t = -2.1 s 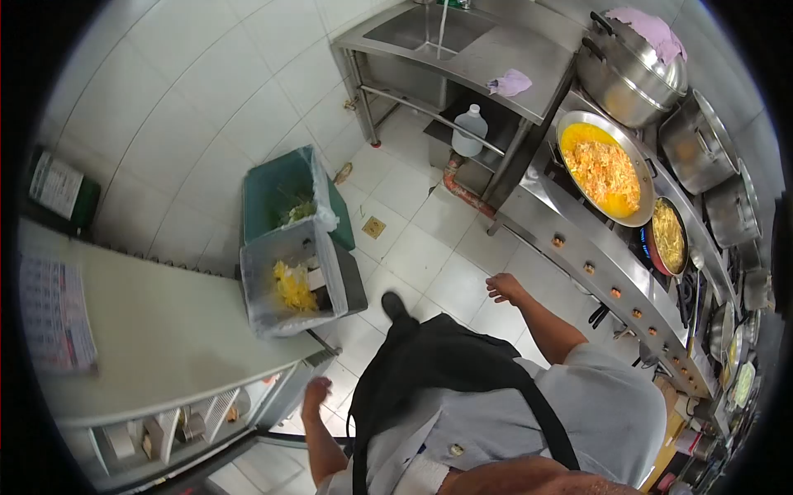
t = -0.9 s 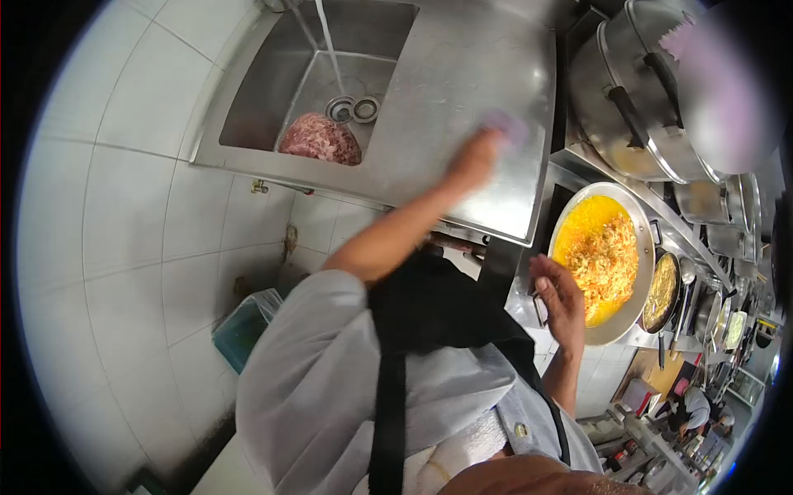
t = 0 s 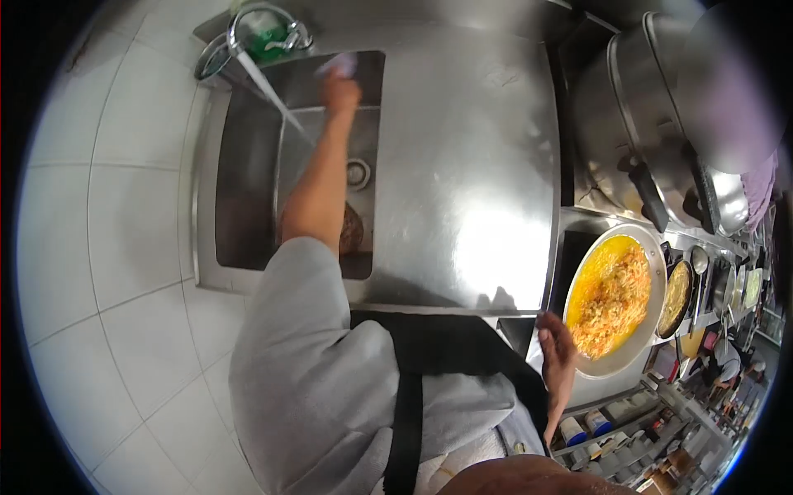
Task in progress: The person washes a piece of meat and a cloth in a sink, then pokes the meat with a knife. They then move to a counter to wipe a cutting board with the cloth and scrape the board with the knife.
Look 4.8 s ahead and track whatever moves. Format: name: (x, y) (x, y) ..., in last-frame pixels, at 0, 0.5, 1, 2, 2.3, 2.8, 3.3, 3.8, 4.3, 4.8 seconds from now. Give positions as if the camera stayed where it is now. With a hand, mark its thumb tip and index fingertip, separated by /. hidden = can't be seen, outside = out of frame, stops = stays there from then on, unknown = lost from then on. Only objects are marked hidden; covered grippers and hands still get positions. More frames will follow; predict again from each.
purple cloth: (339, 66) (481, 45) (463, 157) (303, 104) (297, 93) (281, 142) (395, 120) (420, 150) stops
large piece of raw meat: (351, 230) (351, 230) (351, 230) (351, 230) (351, 230) (351, 230) (297, 213) (313, 217) stops
left hand: (364, 80)/(368, 69) (469, 56)/(476, 46) (435, 182)/(452, 173) (267, 82)/(268, 78) (285, 79)/(293, 85) (267, 137)/(266, 143) (325, 210)/(331, 178) (329, 224)/(335, 201) (344, 175)/(336, 170) (303, 117)/(304, 116)
right hand: (542, 328)/(547, 312) (542, 279)/(545, 265) (488, 267)/(487, 247) (291, 77)/(301, 82) (281, 87)/(286, 84) (279, 131)/(265, 114) (375, 122)/(386, 107) (397, 148)/(420, 134) stops

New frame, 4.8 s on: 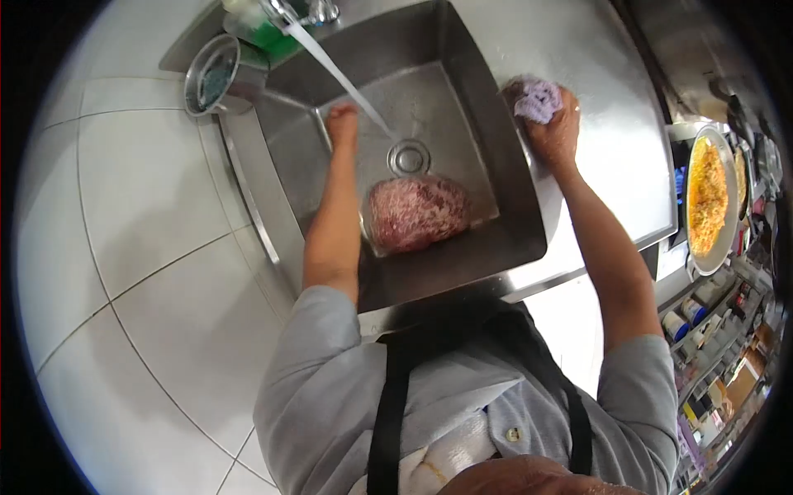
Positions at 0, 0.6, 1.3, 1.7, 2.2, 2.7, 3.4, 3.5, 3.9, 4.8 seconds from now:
purple cloth: (537, 100) (592, 96) stops
large piece of raw meat: (418, 213) (420, 215) (413, 216) (427, 219) (436, 209) (438, 207) (415, 196) (412, 190) (536, 174) (589, 180)
left hand: (354, 103)/(354, 102) (390, 175)/(385, 186) (404, 183)/(404, 188) (429, 191)/(430, 193) (448, 242)/(435, 206) (436, 232)/(430, 197) (389, 193)/(397, 187) (366, 189)/(385, 181) (491, 161)/(516, 160) (316, 55)/(321, 51)
right hand: (525, 104)/(547, 84) (443, 178)/(451, 184) (456, 172)/(432, 189) (470, 170)/(444, 189) (451, 180)/(451, 185) (453, 172)/(452, 182) (422, 149)/(442, 159) (426, 159)/(458, 148) (577, 145)/(589, 124) (624, 197)/(659, 185)

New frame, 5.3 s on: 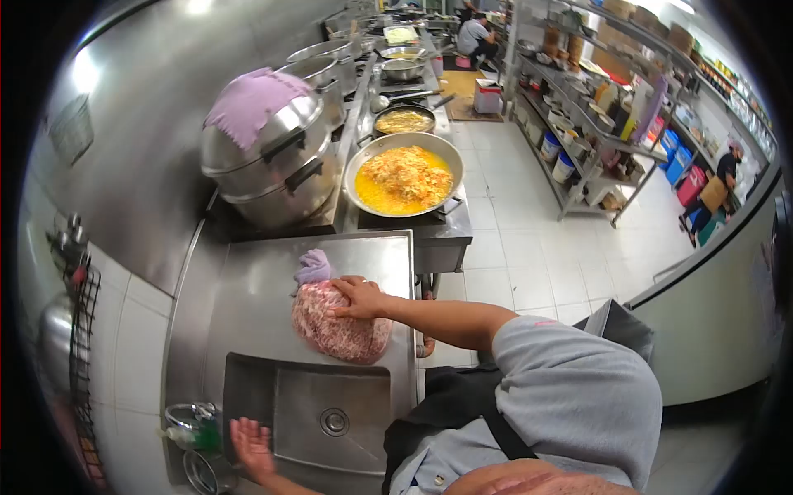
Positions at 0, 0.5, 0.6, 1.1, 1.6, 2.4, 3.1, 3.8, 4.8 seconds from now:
red-handled scissors: hidden hidden hidden hidden (657, 123) (650, 125) (677, 154) (604, 69) (598, 44)
left hand: (246, 430)/(244, 418) (424, 317)/(398, 298) (478, 260)/(465, 237) (512, 257)/(509, 258) (585, 150)/(580, 155) (615, 172)/(612, 176) (578, 148)/(579, 150) (599, 74)/(597, 73) (594, 41)/(595, 45)
right hand: (334, 309)/(338, 273) (537, 267)/(541, 275) (554, 267)/(556, 273) (617, 257)/(614, 262) (647, 212)/(645, 218) (646, 132)/(646, 131) (673, 169)/(674, 169) (606, 74)/(600, 74) (614, 230)/(613, 230)

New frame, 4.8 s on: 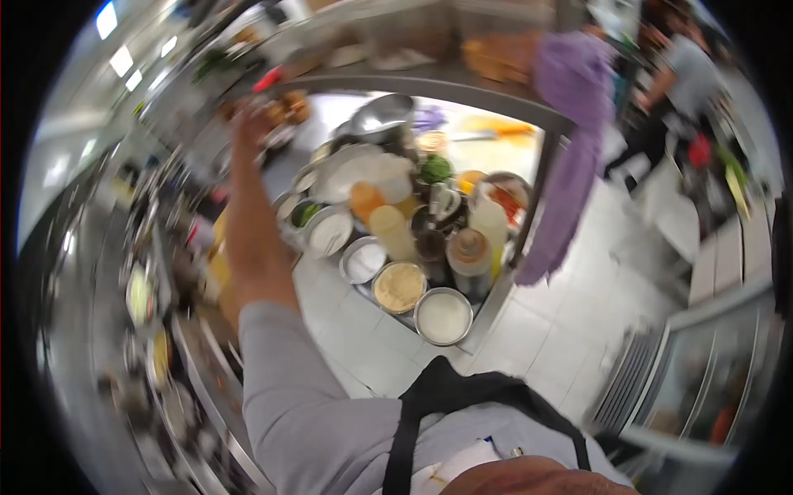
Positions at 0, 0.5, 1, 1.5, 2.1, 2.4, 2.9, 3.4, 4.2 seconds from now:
orange-handled knife: (493, 132) (493, 132) (493, 132) (499, 130) (493, 339) (470, 452) hidden hidden hidden
left hand: (246, 99)/(259, 98) (261, 86)/(258, 79) (230, 304)/(235, 298) (467, 473)/(468, 472) outside outside unknown
right hand: (566, 425)/(565, 428) (612, 312)/(608, 311) (552, 136)/(552, 130) (515, 142)/(516, 140) (564, 328)/(568, 325) (518, 426)/(518, 420) unknown

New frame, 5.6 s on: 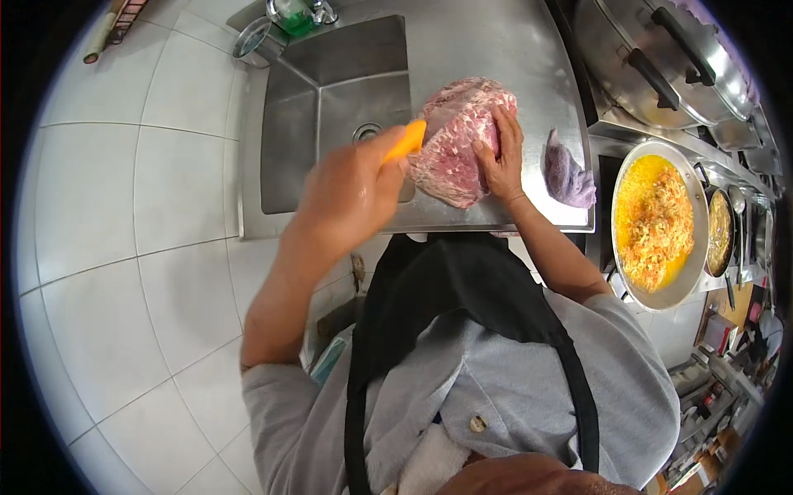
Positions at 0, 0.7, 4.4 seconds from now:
orange-handled knife: (409, 139) (512, 54) (499, 54)
left hand: (401, 157)/(396, 128) (510, 33)/(488, 40) (482, 21)/(462, 7)

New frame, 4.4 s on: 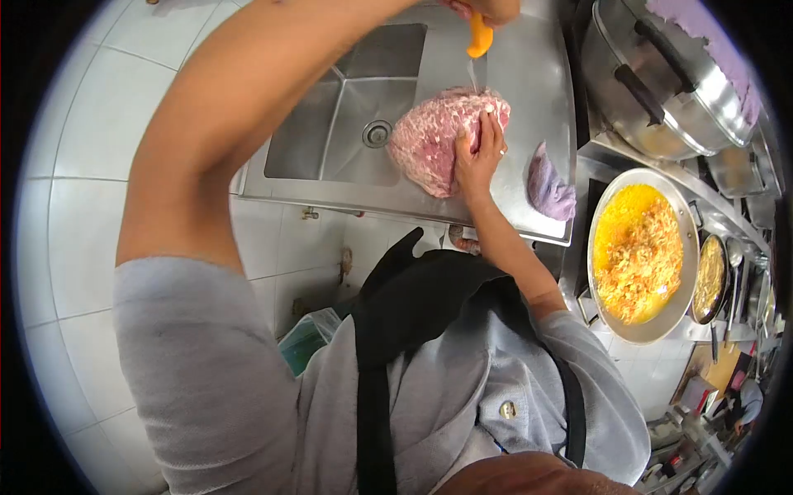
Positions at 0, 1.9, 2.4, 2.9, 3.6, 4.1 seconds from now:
large piece of raw meat: (446, 141) hidden hidden (445, 138) (452, 130) (457, 125)
orange-handled knife: (477, 49) hidden hidden (436, 63) (459, 45) (475, 33)

